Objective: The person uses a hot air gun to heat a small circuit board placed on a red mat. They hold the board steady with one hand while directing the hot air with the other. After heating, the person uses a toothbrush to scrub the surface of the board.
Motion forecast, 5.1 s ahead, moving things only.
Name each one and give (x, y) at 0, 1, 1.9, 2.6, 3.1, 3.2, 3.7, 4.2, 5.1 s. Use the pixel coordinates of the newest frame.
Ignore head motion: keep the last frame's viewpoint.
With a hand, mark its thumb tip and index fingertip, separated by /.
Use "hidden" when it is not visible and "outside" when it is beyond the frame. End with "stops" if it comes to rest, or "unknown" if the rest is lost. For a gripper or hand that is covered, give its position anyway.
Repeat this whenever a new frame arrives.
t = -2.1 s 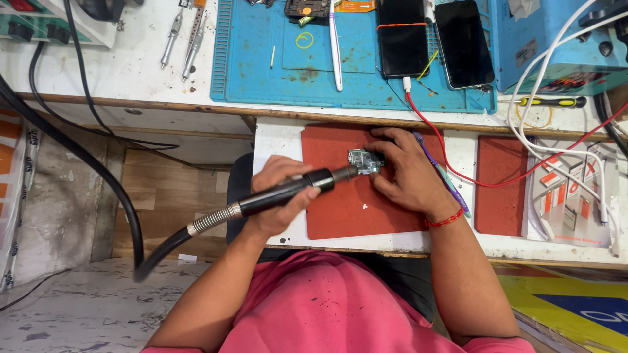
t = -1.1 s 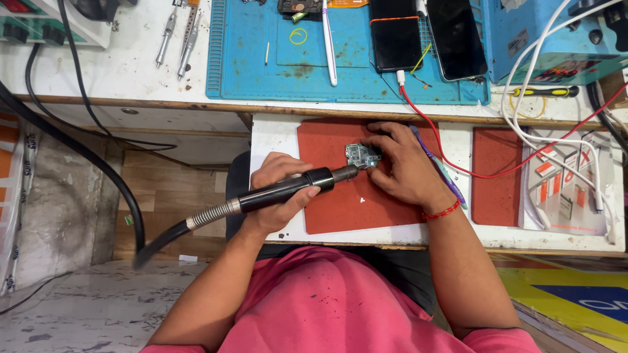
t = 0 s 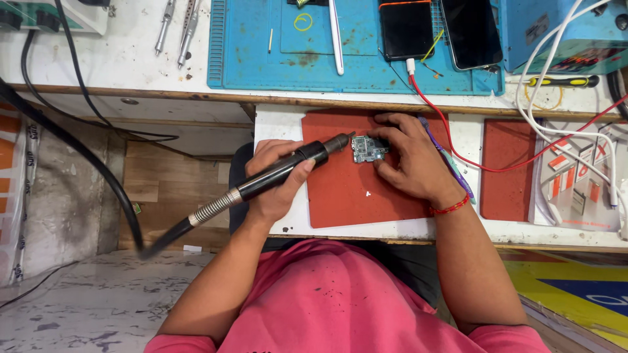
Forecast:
black hot air gun handpiece: (284, 172) (289, 173) (284, 170) (290, 181) (289, 181) (284, 171) (286, 177) (290, 182) (293, 187)
small circuit board: (370, 148) (369, 148) (368, 149) (368, 148) (368, 148) (367, 149) (365, 146) (360, 156) (358, 155)
left hand: (316, 170)/(306, 154) (320, 173)/(310, 153) (317, 171)/(307, 153) (319, 178)/(309, 156) (319, 178)/(310, 157) (317, 171)/(307, 153) (318, 175)/(307, 152) (321, 180)/(310, 156) (325, 190)/(316, 162)

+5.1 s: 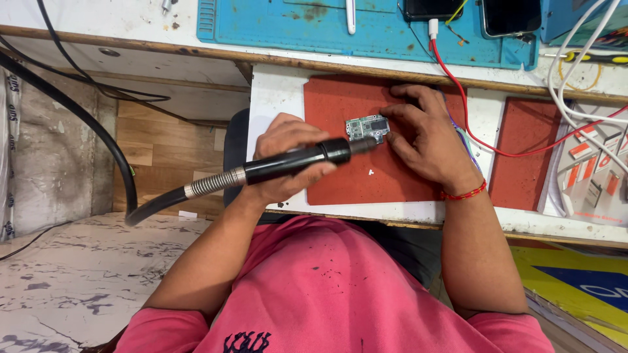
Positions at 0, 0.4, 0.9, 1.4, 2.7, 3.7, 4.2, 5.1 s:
black hot air gun handpiece: (297, 161) (296, 159) (311, 156) (328, 147) (290, 131) (295, 142) (289, 134) (288, 130)
left hand: (331, 166)/(323, 135) (329, 165)/(320, 135) (301, 174)/(309, 130) (308, 158)/(310, 140) (307, 123)/(311, 118) (312, 135)/(311, 124) (306, 127)/(306, 118) (307, 126)/(305, 117)
right hand: (389, 136)/(385, 111) (390, 135)/(385, 109) (363, 150)/(353, 117) (368, 147)/(363, 113) (382, 139)/(382, 103) (391, 134)/(382, 102) stops

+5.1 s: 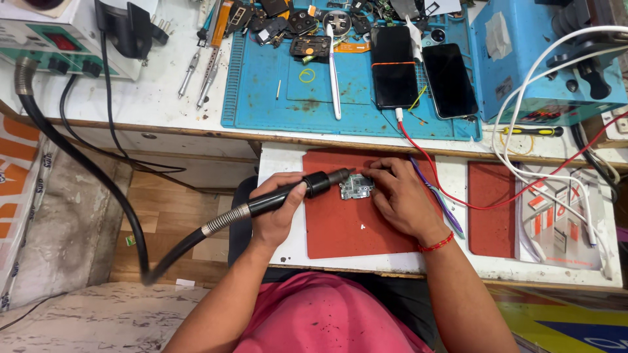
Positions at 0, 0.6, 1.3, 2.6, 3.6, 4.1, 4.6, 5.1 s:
black hot air gun handpiece: (289, 194) (295, 202) (300, 204) (290, 193) (285, 207) stops
left hand: (305, 190)/(303, 183) (307, 195)/(306, 186) (312, 196)/(313, 188) (305, 190)/(305, 183) (297, 199)/(296, 191) (301, 201)/(300, 192) stops

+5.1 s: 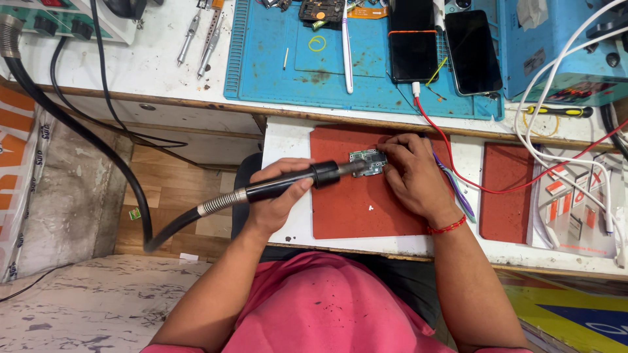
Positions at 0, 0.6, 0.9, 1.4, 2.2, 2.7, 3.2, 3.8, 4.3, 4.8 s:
right hand: (388, 167)/(380, 146) (379, 172)/(373, 144) (364, 181)/(359, 154) (385, 167)/(381, 145) stops

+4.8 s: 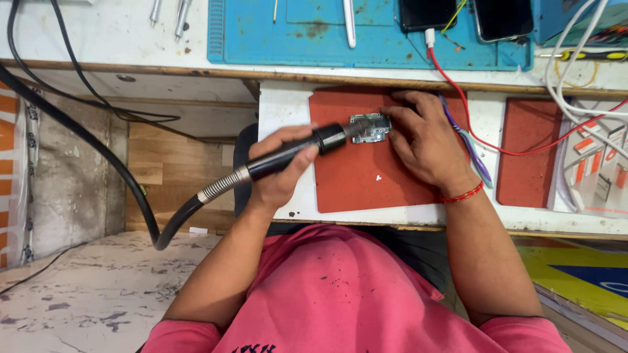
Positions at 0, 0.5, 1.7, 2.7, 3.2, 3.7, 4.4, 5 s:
black hot air gun handpiece: (296, 153) (298, 155) (291, 153) (307, 184) (280, 153) (288, 157) (295, 158) (296, 151)
left hand: (313, 149)/(310, 135) (314, 149)/(310, 133) (305, 146)/(302, 133) (355, 193)/(355, 142) (318, 139)/(319, 127) (333, 150)/(330, 129) (341, 153)/(332, 129) (344, 150)/(335, 124)
right hand: (393, 135)/(386, 109) (397, 130)/(387, 105) (398, 133)/(390, 108) (346, 180)/(352, 143) (401, 131)/(393, 106) (396, 140)/(389, 106) (392, 138)/(387, 106) (391, 136)/(386, 113)

